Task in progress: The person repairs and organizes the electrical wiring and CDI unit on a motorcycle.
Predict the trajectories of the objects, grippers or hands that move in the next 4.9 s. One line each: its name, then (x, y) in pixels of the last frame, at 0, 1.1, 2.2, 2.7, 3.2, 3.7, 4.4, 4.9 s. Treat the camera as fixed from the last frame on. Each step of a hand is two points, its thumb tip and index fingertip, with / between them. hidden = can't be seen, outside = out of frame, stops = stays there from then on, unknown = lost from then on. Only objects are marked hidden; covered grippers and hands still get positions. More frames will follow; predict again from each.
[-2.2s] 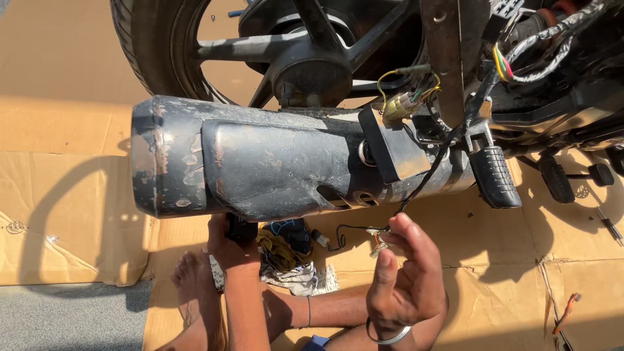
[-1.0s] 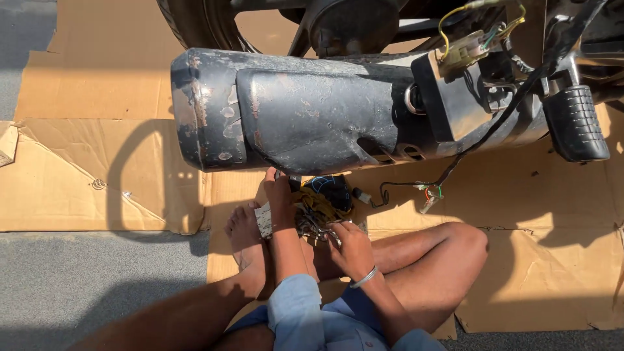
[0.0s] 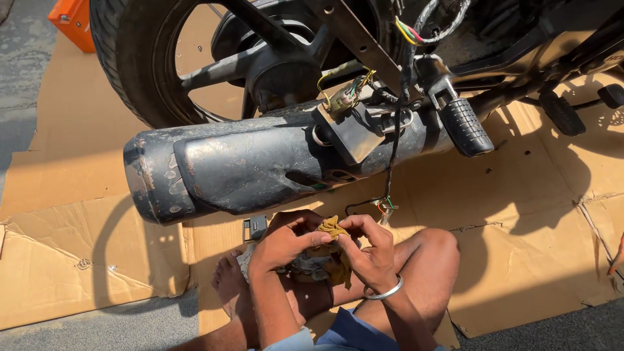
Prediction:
black CDI unit with wired connector: (351, 132) (346, 136) (347, 143) (352, 141) (346, 143) (344, 143) (335, 148) (343, 150)
yellow rag: (334, 242) (389, 150) (383, 148) (394, 147) (392, 144) (385, 192) (390, 138) (422, 143)
left hand: (327, 238)/(327, 227) (363, 166)/(319, 86) (357, 170)/(337, 97) (355, 171)/(340, 99) (348, 171)/(340, 95) (351, 170)/(331, 91) (359, 157)/(336, 96) (362, 171)/(349, 80)
right hand: (342, 233)/(345, 222) (392, 145)/(387, 124) (383, 147)/(382, 134) (391, 152)/(390, 138) (374, 139)/(376, 123) (379, 119)/(395, 126) (362, 161)/(373, 166) (388, 159)/(403, 138)

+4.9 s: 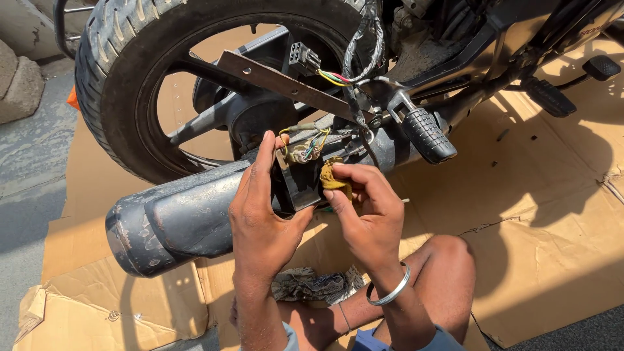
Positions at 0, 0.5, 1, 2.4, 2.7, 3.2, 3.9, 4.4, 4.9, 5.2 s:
yellow rag: (332, 179) (303, 187) (334, 175) (315, 220) (306, 222) (312, 223) (299, 216) (318, 189) (318, 170) (318, 166)
left hand: (312, 205)/(265, 129) (298, 197)/(264, 134) (315, 209)/(270, 140) (302, 208)/(259, 153) (302, 209)/(256, 153) (297, 205)/(256, 154) (296, 208)/(254, 152) (291, 213)/(257, 139) (277, 211)/(276, 128) (276, 210)/(281, 133)
right hand: (337, 187)/(346, 165) (313, 213)/(297, 195) (337, 191)/(329, 179) (329, 201)/(311, 183) (323, 197)/(305, 184) (328, 204)/(312, 188) (310, 188)/(298, 181) (328, 173)/(325, 159) (325, 176)/(330, 169) (315, 165)/(320, 160)

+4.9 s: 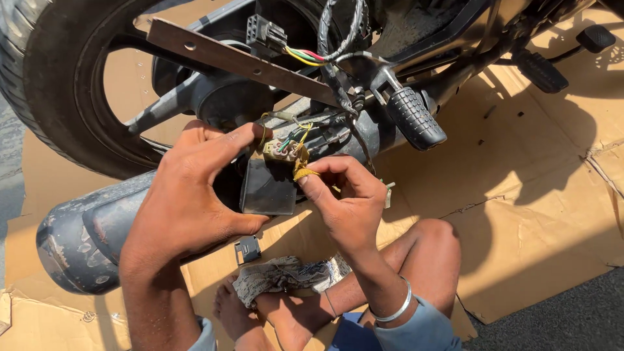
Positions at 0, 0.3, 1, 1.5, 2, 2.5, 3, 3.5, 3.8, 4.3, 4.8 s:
yellow rag: (302, 171) (302, 166) (309, 206) (336, 179) (330, 187) (362, 203) (408, 216) (316, 158) (310, 159) (372, 235) (312, 162)
left hand: (257, 220)/(250, 128) (256, 219)/(257, 133) (258, 227)/(264, 146) (261, 225)/(267, 139) (263, 223)/(264, 132) (267, 219)/(265, 133) (267, 220)/(261, 133) (269, 214)/(265, 126) (265, 219)/(257, 131) (265, 225)/(250, 143) (268, 223)/(251, 138)
right hand: (310, 177)/(316, 169) (299, 164)/(304, 159) (301, 161)/(307, 156) (352, 155)/(350, 152) (349, 158)/(351, 145) (387, 193)/(387, 179) (457, 190)/(458, 197) (307, 185)/(309, 177) (296, 177)/(291, 163) (291, 169)/(283, 144) (314, 214)/(295, 169)

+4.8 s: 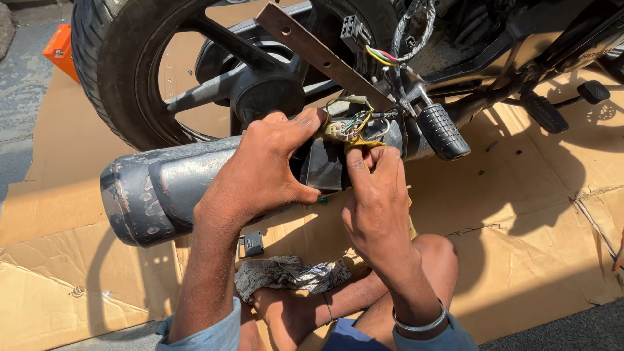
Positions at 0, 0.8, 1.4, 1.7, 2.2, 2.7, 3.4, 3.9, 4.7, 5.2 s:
black CDI unit with wired connector: (324, 163) (312, 158) (311, 161) (315, 158) (315, 157) (323, 156) (329, 165) (316, 166) (314, 163) (306, 164)
yellow rag: (367, 146) (348, 143) (354, 124) (359, 119) (360, 126) (342, 165) (371, 168) (325, 136) (334, 191) (322, 193)
left hand: (317, 196)/(320, 115) (305, 187)/(305, 115) (300, 187)/(310, 113) (304, 187)/(309, 110) (306, 190)/(311, 113) (315, 188)/(319, 109) (315, 198)/(323, 117) (317, 195)/(313, 75) (316, 194)/(317, 106) (314, 183)/(314, 106)
right hand: (359, 194)/(352, 150) (350, 197)/(336, 148) (359, 180)/(339, 137) (352, 169)/(340, 130) (355, 188)/(343, 137) (358, 219)/(331, 168) (380, 194)/(373, 152) (341, 195)/(324, 135) (331, 212)/(329, 134) (317, 217)/(326, 132)

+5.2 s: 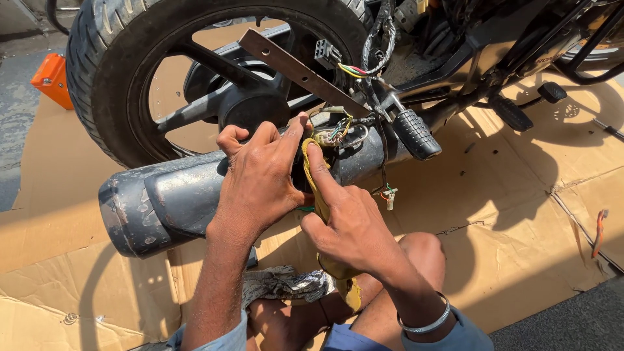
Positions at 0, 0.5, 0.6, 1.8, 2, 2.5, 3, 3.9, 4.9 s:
black CDI unit with wired connector: (301, 170) (311, 171) (312, 170) (316, 175) (316, 175) (313, 174) (321, 172) (319, 166) (328, 163)
yellow rag: (318, 195) (331, 189) (336, 189) (367, 224) (351, 202) (328, 167) (338, 173) (366, 265) (356, 189)
left hand: (310, 187)/(306, 117) (319, 196)/(304, 116) (319, 198)/(304, 117) (309, 207)/(319, 117) (311, 208)/(321, 127) (316, 203)/(325, 130) (317, 208)/(322, 126) (318, 201)/(307, 128) (327, 199)/(318, 121)
right hand: (314, 217)/(318, 140) (337, 214)/(327, 154) (342, 212)/(330, 151) (362, 184)/(349, 149) (357, 189)/(348, 147) (332, 213)/(323, 158) (356, 214)/(339, 172) (351, 236)/(356, 223) (375, 185)/(380, 167)

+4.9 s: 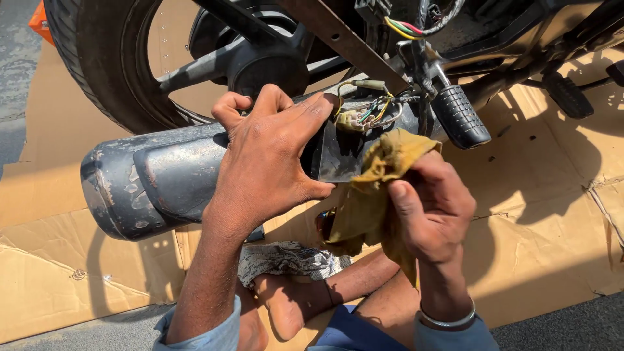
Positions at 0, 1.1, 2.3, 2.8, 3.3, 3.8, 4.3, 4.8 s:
black CDI unit with wired connector: (341, 154) (318, 161) (329, 163) (321, 170) (335, 154) (339, 152) (339, 159) (328, 155)
yellow rag: (375, 190) (336, 149) (326, 221) (331, 183) (349, 206) (318, 263) stops
stained white cloth: (291, 261) (291, 261) (291, 261) (291, 261) (291, 261) (285, 262) (352, 245) (327, 198)
left hand: (337, 195)/(333, 101) (333, 185)/(336, 108) (324, 199)/(335, 114) (324, 198)/(327, 115) (337, 196)/(314, 81) (340, 196)/(321, 104) (336, 194)/(322, 110) (329, 188)/(318, 109)
right hand: (396, 184)/(404, 161) (288, 216)/(353, 138) (347, 242)/(350, 179) (316, 255)/(355, 150) (344, 232)/(383, 195) (318, 267)/(320, 264) (463, 235)/(433, 247) (336, 190)/(371, 148)

